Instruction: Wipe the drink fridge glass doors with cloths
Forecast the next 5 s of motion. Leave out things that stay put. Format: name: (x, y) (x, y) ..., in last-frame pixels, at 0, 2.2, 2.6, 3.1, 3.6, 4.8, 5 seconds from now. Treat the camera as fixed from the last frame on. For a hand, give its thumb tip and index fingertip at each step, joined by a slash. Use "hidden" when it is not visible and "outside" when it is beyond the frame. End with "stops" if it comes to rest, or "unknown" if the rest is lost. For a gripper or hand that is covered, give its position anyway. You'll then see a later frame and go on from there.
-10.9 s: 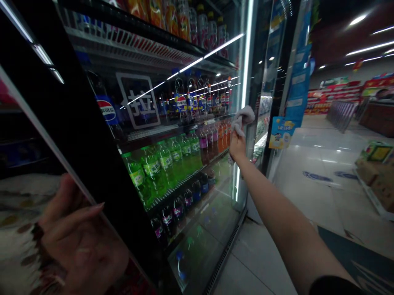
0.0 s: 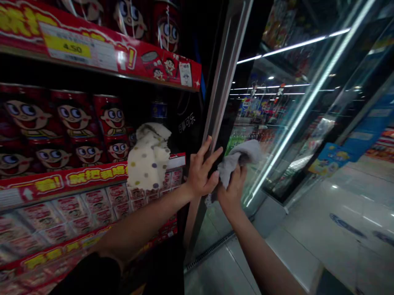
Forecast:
grey textured cloth: (237, 160) (177, 144) stops
cream polka-dot cloth: (148, 157) (237, 157) (241, 121) (278, 123) (294, 131) (262, 136) (210, 149)
left hand: (221, 175)/(223, 150) (213, 184)/(219, 175) (215, 154)/(218, 132) (220, 159)/(215, 132) (217, 157)/(213, 132) (219, 166)/(208, 134) (216, 161)/(203, 134)
right hand: (219, 173)/(234, 159) (265, 149)/(274, 137) (223, 145)/(232, 122) (269, 135)/(268, 122) (282, 134)/(281, 127) (251, 146)/(252, 132) (207, 167)/(207, 155)

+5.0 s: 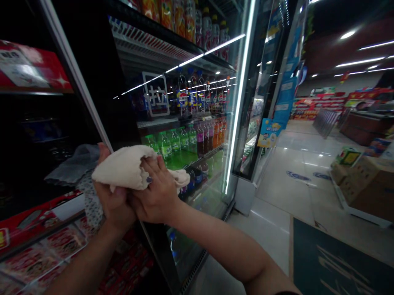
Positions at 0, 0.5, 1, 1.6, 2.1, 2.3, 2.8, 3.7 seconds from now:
cream polka-dot cloth: (130, 168) (238, 127) (135, 176) (237, 131) (141, 183) (199, 151) (229, 136) (236, 141)
left hand: (134, 184)/(101, 154) (137, 185)/(104, 155) (129, 184)/(102, 155) (135, 184)/(104, 154) (138, 179)/(104, 153) (134, 184)/(107, 156) (134, 183)/(107, 154) (143, 183)/(107, 154)
right hand: (127, 195)/(124, 178) (233, 124)/(232, 121) (134, 199)/(131, 182) (232, 127)/(232, 125) (139, 207)/(138, 192) (192, 164)/(191, 151) (222, 140)/(222, 135) (231, 139)/(230, 134)

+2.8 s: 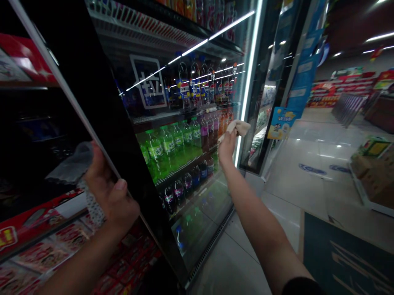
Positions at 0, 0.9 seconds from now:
cream polka-dot cloth: (236, 129) (243, 134)
left hand: (131, 184)/(97, 155) (141, 183)/(96, 154)
right hand: (227, 134)/(228, 129) (238, 133)/(236, 127)

